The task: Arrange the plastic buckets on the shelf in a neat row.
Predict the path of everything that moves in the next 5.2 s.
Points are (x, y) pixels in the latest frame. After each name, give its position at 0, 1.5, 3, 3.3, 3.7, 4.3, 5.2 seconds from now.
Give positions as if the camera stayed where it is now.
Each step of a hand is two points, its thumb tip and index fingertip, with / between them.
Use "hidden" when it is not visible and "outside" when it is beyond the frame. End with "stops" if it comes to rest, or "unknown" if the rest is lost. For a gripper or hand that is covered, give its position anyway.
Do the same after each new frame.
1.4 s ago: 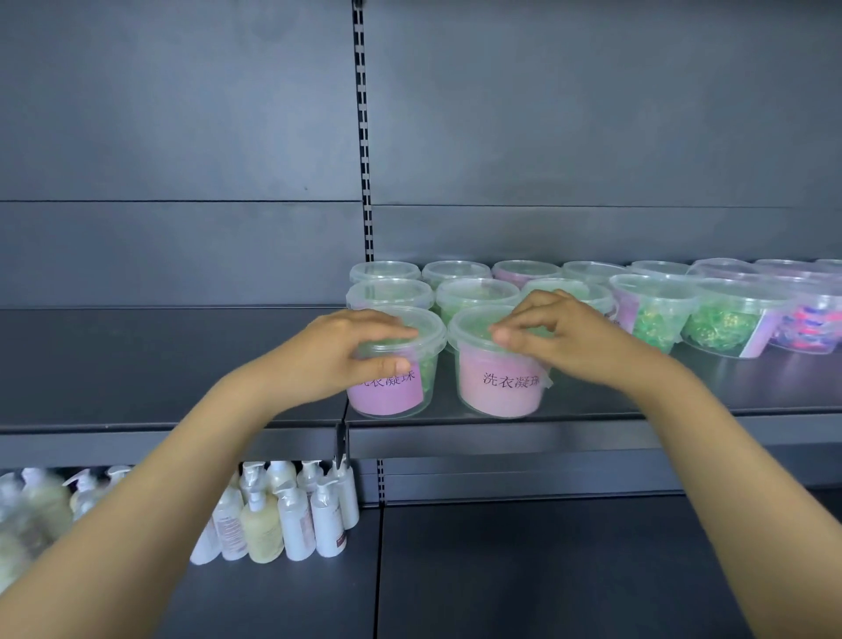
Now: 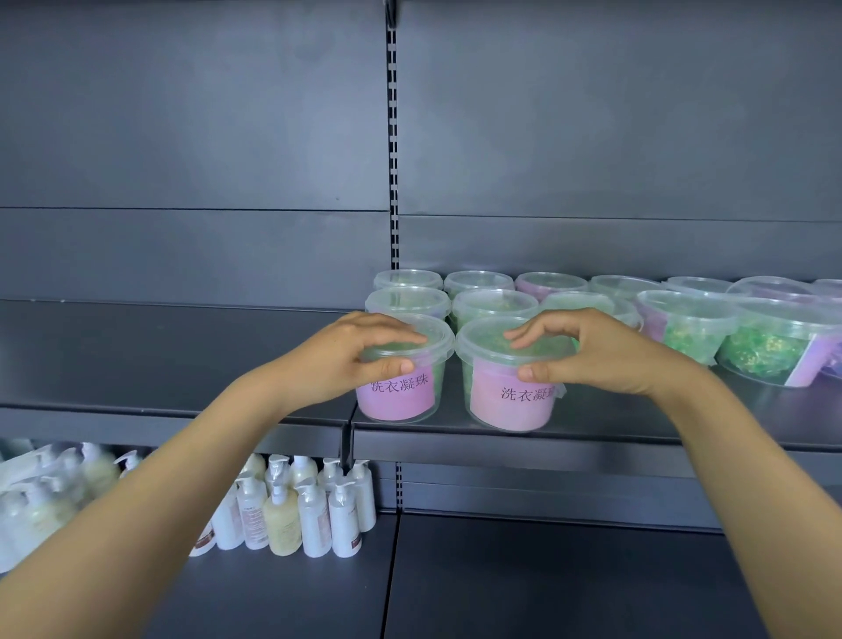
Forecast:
clear bucket of green pods, pink label: (400, 370) (391, 387) stops
clear bucket of green pods, pink label: (512, 374) (529, 368) stops
clear bucket of green pods, pink label: (407, 303) (412, 326) (413, 308) (414, 308) (415, 309) (414, 315) (413, 305)
clear bucket of green pods, pink label: (493, 304) (491, 315) (488, 313) (490, 314) (491, 316) (497, 323) (494, 316)
left hand: (421, 370)/(433, 341) (411, 321)/(429, 316) (422, 306)/(441, 309) (430, 308)/(443, 309) (418, 304)/(442, 312) (421, 316)/(440, 309) (415, 302)/(444, 298)
right hand: (520, 377)/(511, 354) (469, 297)/(465, 297) (503, 312)/(475, 298) (491, 298)/(470, 297) (482, 308)/(469, 303) (477, 307)/(479, 303) (496, 304)/(483, 301)

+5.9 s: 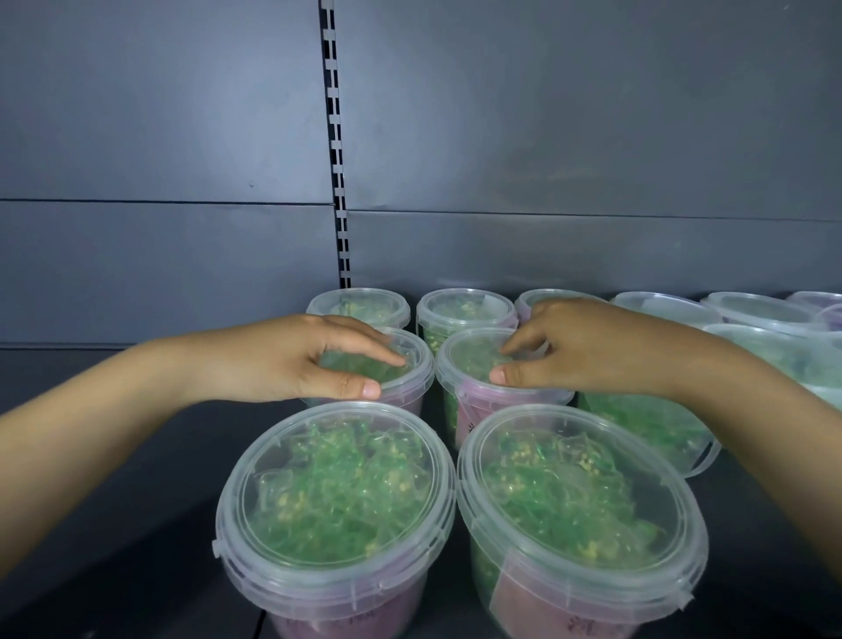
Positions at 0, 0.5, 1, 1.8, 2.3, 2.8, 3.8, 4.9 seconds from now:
clear bucket of green pods, pink label: (359, 307) (359, 307) (366, 301) (363, 299) (355, 304) (353, 305) (369, 305) (376, 312)
left hand: (383, 396)/(420, 362) (383, 297)/(377, 293) (390, 313)/(401, 299) (377, 309)/(402, 302) (371, 315)/(397, 310) (366, 299)/(390, 307) (388, 334)/(399, 313) (356, 274)/(356, 278)
right hand: (481, 375)/(493, 380) (463, 311)/(452, 289) (439, 322)/(443, 304) (453, 313)/(455, 307) (465, 321)/(459, 314) (438, 304)/(463, 313) (452, 340)/(440, 315) (525, 317)/(545, 286)

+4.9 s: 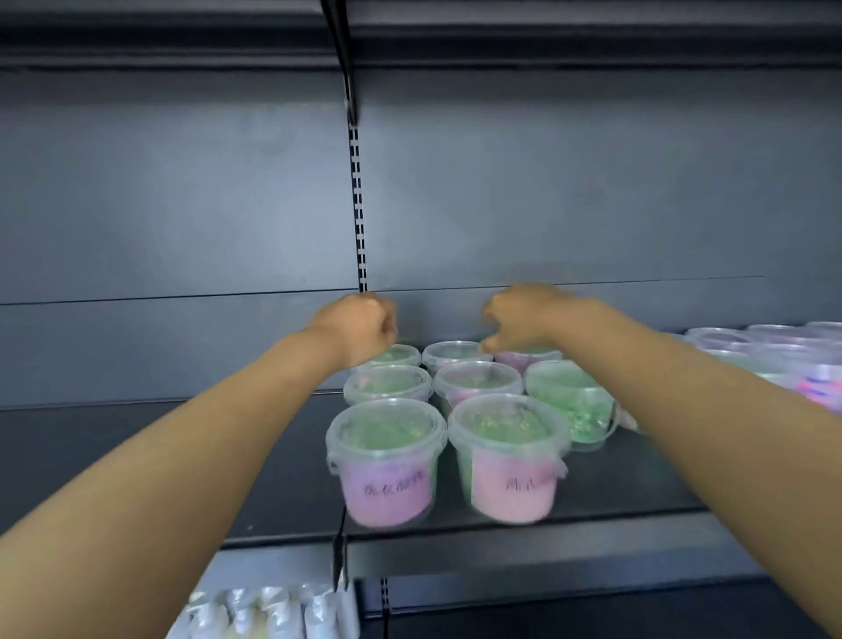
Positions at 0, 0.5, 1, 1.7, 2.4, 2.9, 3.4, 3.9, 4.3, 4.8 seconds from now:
left hand: (386, 325)/(384, 329) (499, 418)/(479, 390) (809, 513)/(722, 452) (683, 393)/(642, 372) (617, 380)/(581, 371) (601, 389)/(590, 375) (615, 396)/(590, 375) (616, 384)/(585, 370) (592, 385)/(589, 377) (598, 395)/(591, 374)
right hand: (480, 344)/(493, 327) (748, 485)/(728, 419) outside outside (628, 380)/(625, 366) (661, 385)/(644, 374) (653, 393)/(637, 373) (645, 389)/(637, 375) (675, 387)/(649, 372) (671, 395)/(644, 376)

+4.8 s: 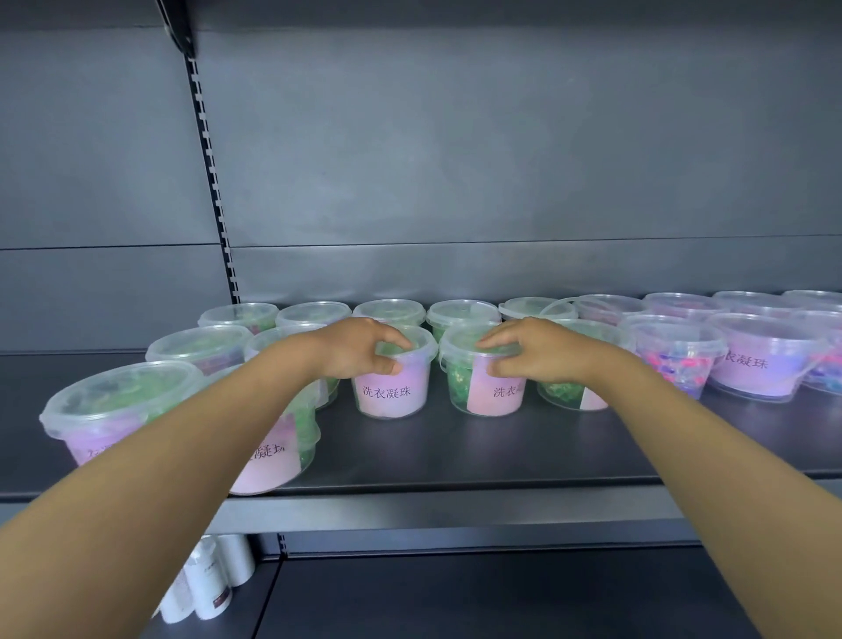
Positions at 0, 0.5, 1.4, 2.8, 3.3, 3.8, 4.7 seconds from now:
clear bucket of green pods, pink label: (575, 387) (575, 387) (575, 387) (587, 369) stops
clear bucket of pink and blue pods: (674, 357) (674, 357) hidden (694, 360) (701, 367) (707, 369) (709, 372)
left hand: (401, 364)/(412, 341) (408, 359)/(413, 335) (444, 362)/(432, 353) (618, 323)/(597, 312) (620, 356)/(610, 343) stops
right hand: (483, 366)/(472, 345) (466, 363)/(466, 339) (594, 419)/(575, 369) (698, 343)/(682, 320) (682, 340)/(685, 345) (670, 349)/(690, 348) (678, 353)/(687, 353)

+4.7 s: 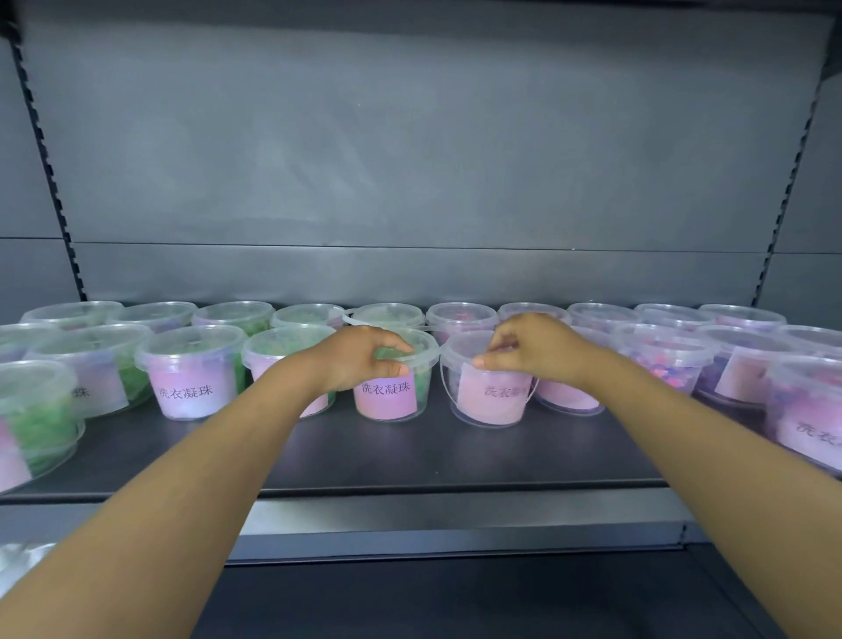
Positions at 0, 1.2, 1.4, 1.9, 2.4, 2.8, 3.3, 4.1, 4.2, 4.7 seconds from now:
clear bucket of pink and blue pods: (489, 381) (482, 372) (485, 374) (497, 364) stops
clear bucket of pink and blue pods: (572, 391) (572, 391) (572, 391) (572, 391) (572, 391) (572, 391) (572, 391) (597, 370) (601, 370) (613, 369)
left hand: (407, 368)/(413, 347) (404, 363)/(408, 339) (401, 353)/(398, 332) (461, 468)/(440, 425) outside outside/(788, 444) (647, 367)/(609, 344) (607, 354)/(583, 343) stops
right hand: (469, 361)/(488, 361) (480, 366)/(472, 349) (491, 367)/(487, 347) (644, 513)/(624, 453) outside outside (825, 372)/(781, 329) (651, 356)/(637, 344) (662, 358)/(667, 354) (636, 339)/(649, 346)

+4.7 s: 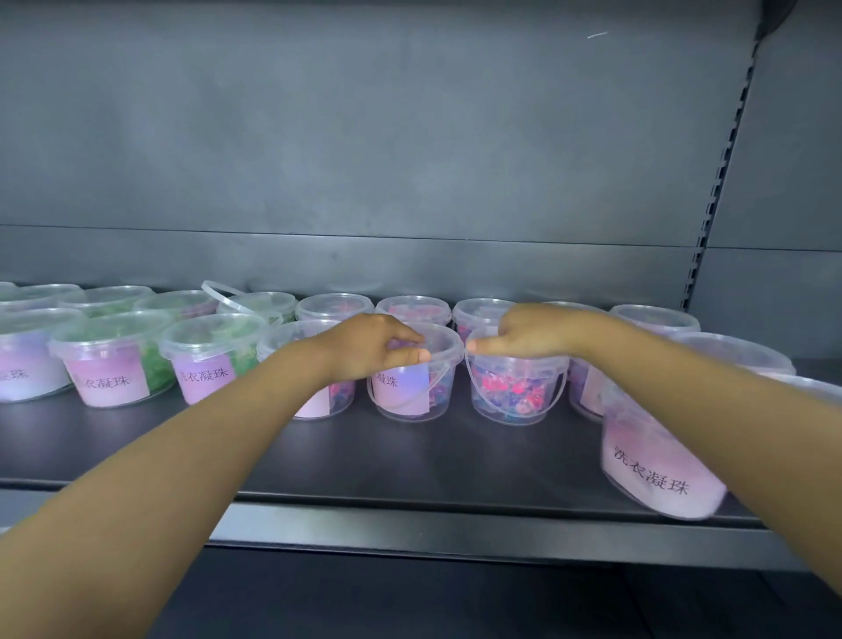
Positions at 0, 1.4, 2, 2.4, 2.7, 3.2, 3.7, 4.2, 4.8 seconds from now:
clear bucket of pink and blue pods: (662, 457) (662, 457) (662, 457) (662, 457) (662, 457) (662, 457) (662, 457) (683, 452) (665, 448)
clear bucket of pink and blue pods: (809, 393) (809, 393) (809, 393) (809, 393) (809, 393) (809, 393) (809, 393) (786, 451) (791, 448)
left hand: (430, 354)/(427, 342) (443, 361)/(426, 339) (434, 365)/(433, 345) (427, 367)/(430, 345) (426, 366)/(429, 341) (432, 349)/(421, 339) (604, 367)/(583, 336) (724, 454)/(689, 395) (738, 441)/(685, 395)
right hand: (463, 341)/(501, 349) (517, 362)/(501, 348) (492, 365)/(492, 341) (519, 378)/(497, 350) (500, 377)/(494, 346) (563, 370)/(541, 333) outside/(840, 405) (809, 447)/(796, 398) outside/(831, 424)

